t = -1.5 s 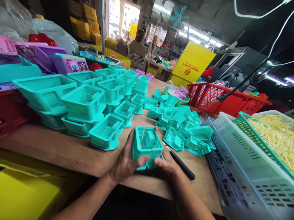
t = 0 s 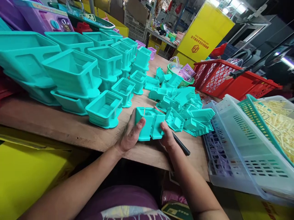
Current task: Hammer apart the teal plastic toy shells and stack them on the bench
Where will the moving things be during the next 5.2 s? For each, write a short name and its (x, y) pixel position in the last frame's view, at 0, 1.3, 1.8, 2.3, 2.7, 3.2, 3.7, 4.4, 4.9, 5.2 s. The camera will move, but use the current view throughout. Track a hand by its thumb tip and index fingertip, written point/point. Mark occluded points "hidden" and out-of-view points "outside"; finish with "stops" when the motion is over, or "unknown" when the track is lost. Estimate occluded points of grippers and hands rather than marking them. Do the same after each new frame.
assembled teal toy shell: (150, 123) (148, 124) (149, 124) (148, 121) (145, 122) (153, 133) (155, 129) (152, 144) (150, 143) (152, 145)
left hand: (144, 116)/(146, 106) (143, 117)/(144, 107) (144, 118)/(144, 107) (143, 121)/(138, 106) (148, 127)/(138, 107) (149, 144)/(148, 116) (154, 139)/(155, 123) (151, 127)/(147, 126) (152, 124)/(149, 124) (155, 126)/(155, 118)

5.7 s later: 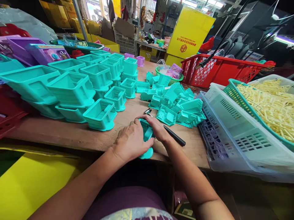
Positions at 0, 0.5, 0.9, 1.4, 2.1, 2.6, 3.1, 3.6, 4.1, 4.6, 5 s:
assembled teal toy shell: (147, 137) (143, 134) (144, 127) (145, 127) (139, 130) (144, 145) (145, 143) (144, 151) stops
left hand: (151, 138)/(140, 123) (150, 133)/(145, 115) (150, 135)/(139, 128) (150, 129)/(141, 112) (145, 133)/(137, 114) (144, 127)/(146, 125) (143, 129)/(141, 127) (140, 134)/(143, 133) (139, 135)/(142, 132) (139, 136)/(143, 135) (139, 135)/(142, 136)
right hand: (146, 116)/(135, 119) (153, 110)/(139, 117) (158, 121)/(153, 114) (142, 141)/(144, 110) (154, 118)/(142, 116) (151, 125)/(147, 123) (154, 124)/(152, 130) (158, 133)/(154, 137) (155, 134)/(152, 139) stops

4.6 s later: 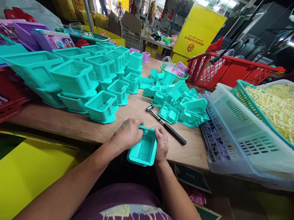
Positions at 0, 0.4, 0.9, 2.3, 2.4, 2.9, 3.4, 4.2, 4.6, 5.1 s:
assembled teal toy shell: (143, 147) (142, 146) (141, 144) (142, 136) (142, 129) (133, 128) (139, 129) (144, 129) (149, 126) (143, 121)
left hand: (140, 130)/(144, 130) (140, 129)/(143, 131) (147, 129)/(141, 121) (147, 140)/(146, 119) (145, 138)/(143, 115) (141, 137)/(134, 125) (144, 137)/(134, 110) unknown
right hand: (156, 129)/(154, 135) (155, 128)/(154, 135) (157, 125)/(150, 130) (149, 121)/(141, 117) (140, 126)/(142, 110) (118, 140)/(132, 125) (139, 128)/(141, 108) (144, 139)/(152, 111) (163, 117)/(150, 110) (147, 129)/(150, 111)

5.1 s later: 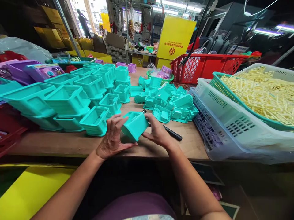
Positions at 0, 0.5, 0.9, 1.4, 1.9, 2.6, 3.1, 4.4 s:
assembled teal toy shell: (135, 126) (139, 123) (139, 122) (140, 122) (137, 126) (137, 125) (136, 125) (143, 123)
small black-handled hammer: (167, 130) (157, 123) (167, 121) (172, 118) (167, 130) (168, 118) (168, 122) (159, 125)
left hand: (134, 140)/(129, 119) (134, 126)/(140, 120) (134, 124)/(136, 117) (135, 123)/(136, 120) (132, 128)/(134, 125) (129, 128)/(129, 127) (130, 127)/(129, 127) (137, 129)/(140, 126)
right hand: (141, 133)/(140, 116) (163, 130)/(162, 126) (176, 132)/(169, 127) (180, 134)/(174, 123) (182, 145)/(175, 133) (171, 134)/(167, 121) (171, 139)/(166, 124) (168, 140)/(163, 125)

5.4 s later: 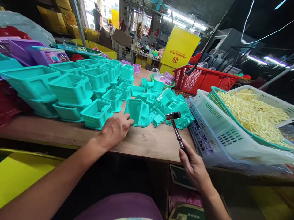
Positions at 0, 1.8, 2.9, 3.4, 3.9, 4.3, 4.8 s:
assembled teal toy shell: (137, 113) (125, 74) (122, 77) stops
small black-handled hammer: (177, 134) (183, 150) stops
plain teal shell half: (139, 98) (139, 98) (138, 101) (135, 100) (136, 117) (134, 127) (134, 128)
teal shell half with molded compartment: hidden hidden (150, 93) (146, 95) (160, 112) (150, 131) (147, 128)
left hand: (129, 126)/(130, 130) (129, 77)/(125, 72) (144, 103)/(142, 100) (140, 106)/(139, 102) (142, 93)/(137, 104) (144, 116)/(139, 106) (141, 142)/(133, 111)
right hand: (179, 152)/(177, 139) (130, 78)/(127, 78) (146, 101)/(148, 97) (145, 97)/(146, 96) (170, 107)/(163, 111) (150, 136)/(153, 136) (142, 142)/(149, 123)

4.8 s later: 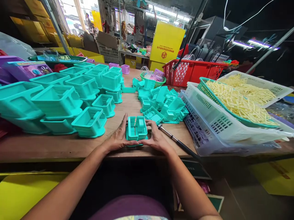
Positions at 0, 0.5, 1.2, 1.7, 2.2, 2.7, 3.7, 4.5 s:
plain teal shell half: (132, 130) (134, 129) (137, 132) (140, 131) stops
teal shell half with molded compartment: (142, 128) (153, 130) (152, 130) (151, 130) (154, 130) stops
left hand: (138, 143)/(126, 114) (140, 144)/(131, 110) (144, 153)/(135, 113) (143, 141)/(137, 114) (144, 132)/(141, 115) (146, 134)/(140, 116) (143, 132)/(139, 116) (143, 133)/(138, 116)
right hand: (139, 142)/(144, 123) (152, 146)/(160, 113) unknown

